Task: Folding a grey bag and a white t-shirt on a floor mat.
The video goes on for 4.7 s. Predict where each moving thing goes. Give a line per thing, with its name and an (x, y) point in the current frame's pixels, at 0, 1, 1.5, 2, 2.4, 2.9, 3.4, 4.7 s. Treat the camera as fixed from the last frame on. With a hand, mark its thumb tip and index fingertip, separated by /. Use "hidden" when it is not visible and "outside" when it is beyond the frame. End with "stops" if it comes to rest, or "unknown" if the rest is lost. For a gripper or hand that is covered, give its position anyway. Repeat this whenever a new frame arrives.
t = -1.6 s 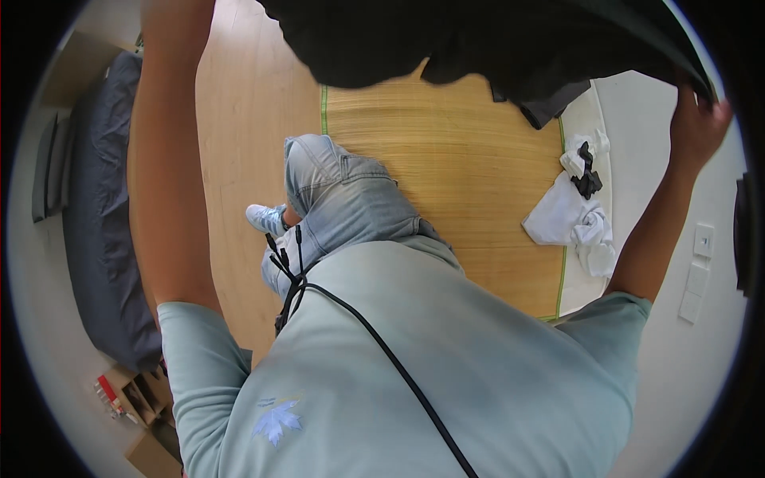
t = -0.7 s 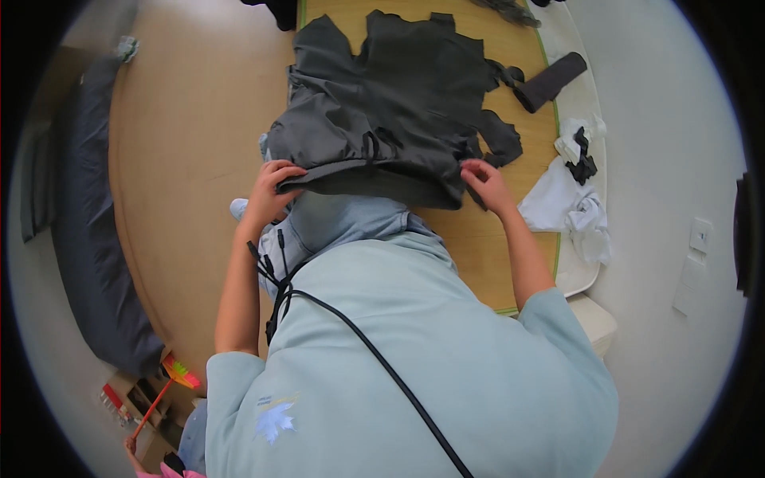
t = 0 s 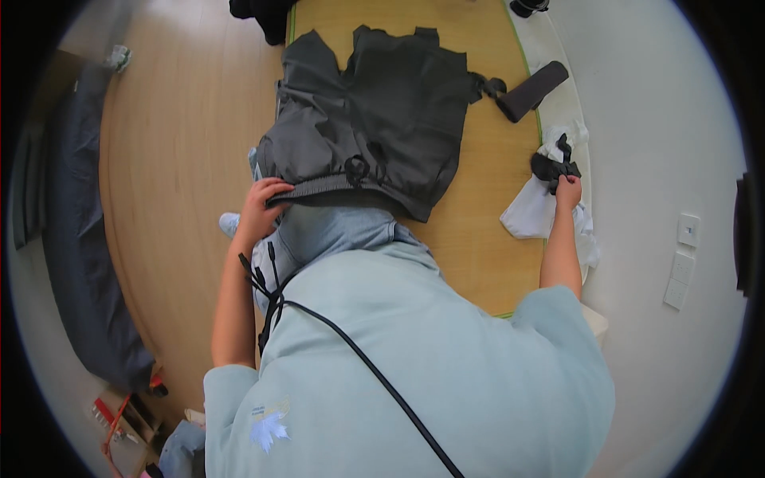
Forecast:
dark grey cargo shorts: (368, 123) (358, 131) (372, 127) (365, 123) (366, 127) (366, 123) (368, 122) (358, 172)
translucent grey plastic bag: hidden (369, 74) (480, 112) (601, 213) stops
dark grey sock: hidden hidden hidden (477, 145) (477, 145) (472, 186) (483, 112) (483, 112)
left hand: (286, 204)/(290, 187) (290, 208)/(293, 190) (285, 208)/(288, 192) (295, 198)/(294, 182) (301, 211)/(300, 186) (302, 210)/(299, 185) (304, 211)/(302, 185) (260, 231)/(267, 198)
right hand: (563, 174)/(567, 177) (391, 119)/(411, 107) (527, 138)/(518, 136) (441, 186)/(448, 170) (425, 207)/(435, 184) (485, 180)/(486, 171) (505, 123)/(503, 119) (447, 274)/(428, 247)

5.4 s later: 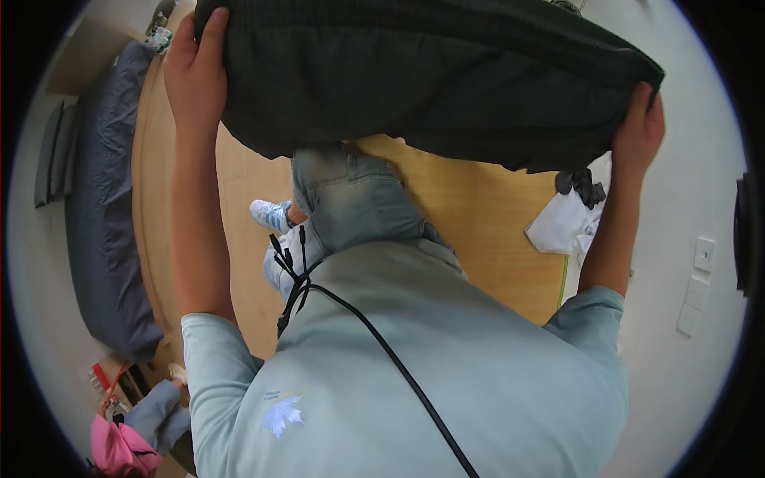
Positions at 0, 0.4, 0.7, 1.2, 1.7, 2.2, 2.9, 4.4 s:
dark grey cargo shorts: (418, 78) (450, 74) (420, 93) (530, 141) (583, 175) (585, 243) (500, 64) (409, 127)
small white roll: hidden (393, 187) (393, 187) (393, 187) (405, 161) (443, 57) hidden (461, 38)
left hand: (225, 16)/(221, 7) outside outside (393, 37)/(386, 0) (409, 181)/(405, 142) (451, 70)/(441, 42) (404, 116)/(406, 95) (285, 181)/(288, 170)
right hand: (641, 79)/(628, 70) (670, 78)/(660, 74) outside unknown

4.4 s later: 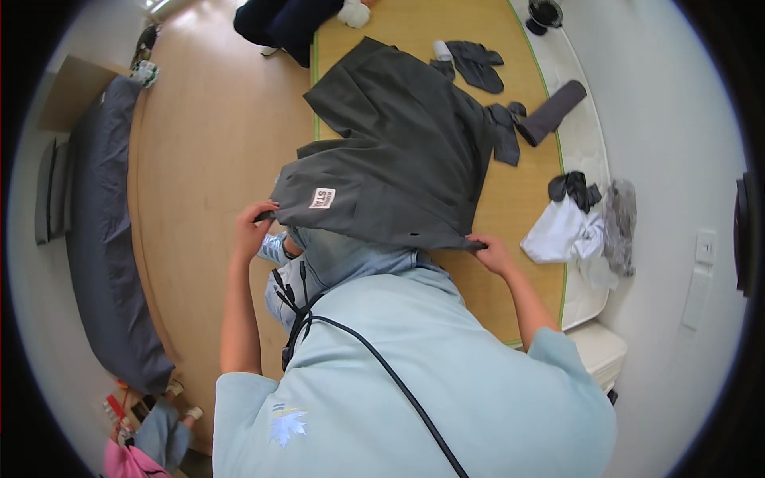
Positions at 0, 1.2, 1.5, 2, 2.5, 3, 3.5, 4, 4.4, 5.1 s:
dark grey cargo shorts: (394, 155) (388, 161) (395, 168) (399, 166) (388, 175) (374, 184) (389, 180) (389, 180) (389, 180) (389, 170)
left hand: (275, 220)/(277, 210) (277, 204)/(281, 210) (275, 211)/(273, 214) (298, 146)/(292, 131) (324, 107)/(310, 98) (282, 129)/(282, 119) (407, 80)/(404, 57) (400, 120)/(400, 91) (256, 237)/(249, 212) (271, 235)/(276, 219)
right hand: (473, 249)/(470, 239) (471, 178)/(476, 190) (487, 193)/(488, 202) (506, 182)/(516, 174) (510, 178)/(518, 165) (508, 178)/(517, 165) (504, 183)/(514, 169) (501, 181)/(511, 167) (507, 174)/(517, 161) (465, 267)/(463, 231)

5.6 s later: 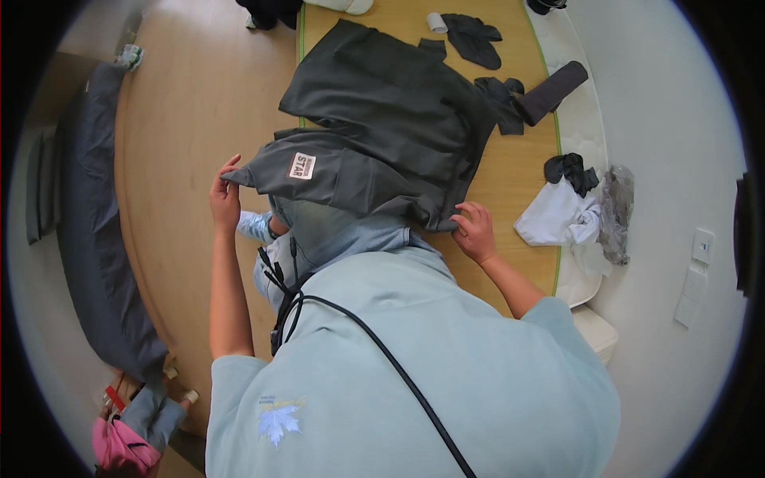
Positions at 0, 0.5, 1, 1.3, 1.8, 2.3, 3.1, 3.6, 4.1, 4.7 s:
dark grey cargo shorts: (382, 131) (380, 125) (389, 125) (392, 125) (382, 127) (383, 124) (386, 118) (393, 116) (392, 119) (379, 130)
left hand: (238, 174)/(240, 168) (240, 113)/(245, 114) (287, 118)/(281, 125) (290, 119)/(288, 123) (264, 116)/(268, 122) (284, 117)/(280, 120) (287, 73)/(285, 72) (309, 114)/(291, 102) (302, 116)/(283, 112) (290, 81)/(279, 78)
right hand: (459, 225)/(455, 211) (506, 169)/(499, 165) (478, 179)/(479, 176) (483, 185)/(482, 180) (480, 161)/(481, 156) (477, 173)/(476, 176) (491, 154)/(490, 151) (476, 166)/(478, 166) (504, 164)/(515, 159) (519, 150)/(534, 146)

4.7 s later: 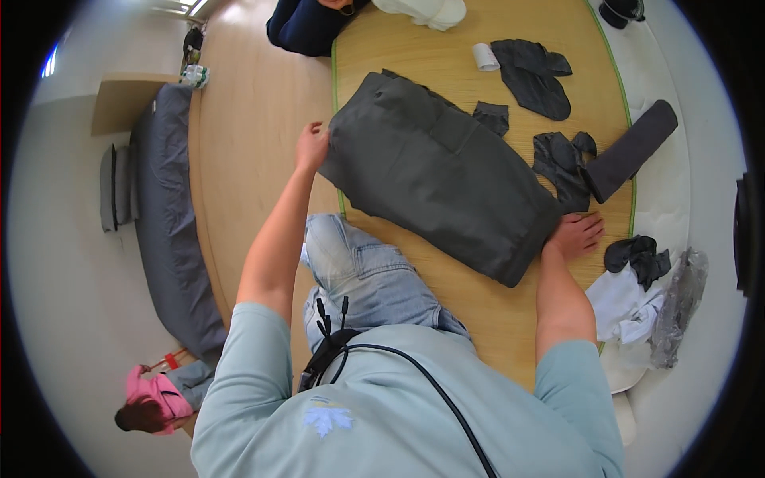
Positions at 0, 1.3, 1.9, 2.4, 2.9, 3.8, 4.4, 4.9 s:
dark grey cargo shorts: (436, 173) (437, 180) (448, 183) (435, 187) (442, 187) (437, 189) (440, 183) (440, 183)
left hand: (331, 130)/(321, 124) (540, 210)/(553, 191) (530, 256)/(532, 251) (530, 226)/(529, 214) (489, 148)/(501, 145) (441, 115)/(454, 97) (506, 176)/(522, 153) (417, 111)/(392, 86)

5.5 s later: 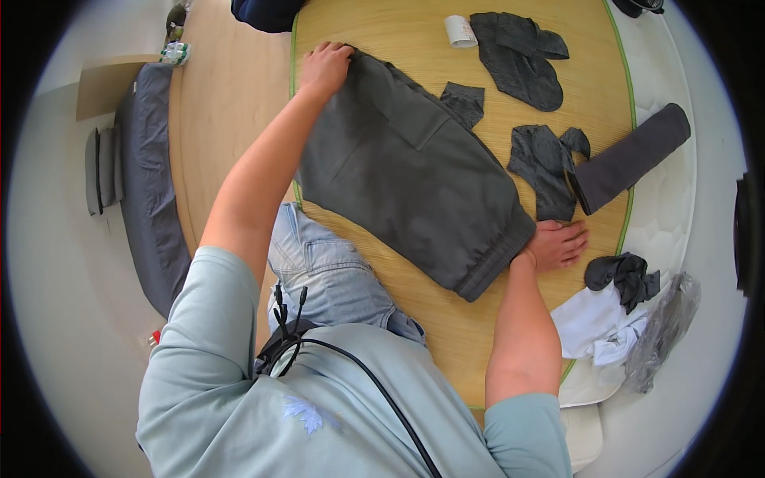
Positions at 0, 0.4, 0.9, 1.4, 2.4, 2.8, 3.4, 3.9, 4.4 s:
dark grey cargo shorts: (406, 167) (407, 169) (409, 170) (413, 170) (410, 169) (410, 169) (412, 156) (406, 150) (414, 144)
left hand: (348, 58)/(352, 49) (351, 47)/(351, 38) (424, 114)/(430, 100) (439, 113)/(441, 102) (404, 80)/(378, 49) (381, 70)/(356, 42) (290, 144)/(296, 146) (287, 135)/(288, 134) (307, 136)/(299, 126)
right hand: (565, 224)/(588, 224) (564, 225)/(587, 225) (563, 226)/(586, 223) (562, 225)/(585, 223) (563, 226)/(585, 223) (566, 226)/(589, 226) (575, 221)/(592, 220) (575, 215)/(593, 216) (562, 233)/(573, 228)

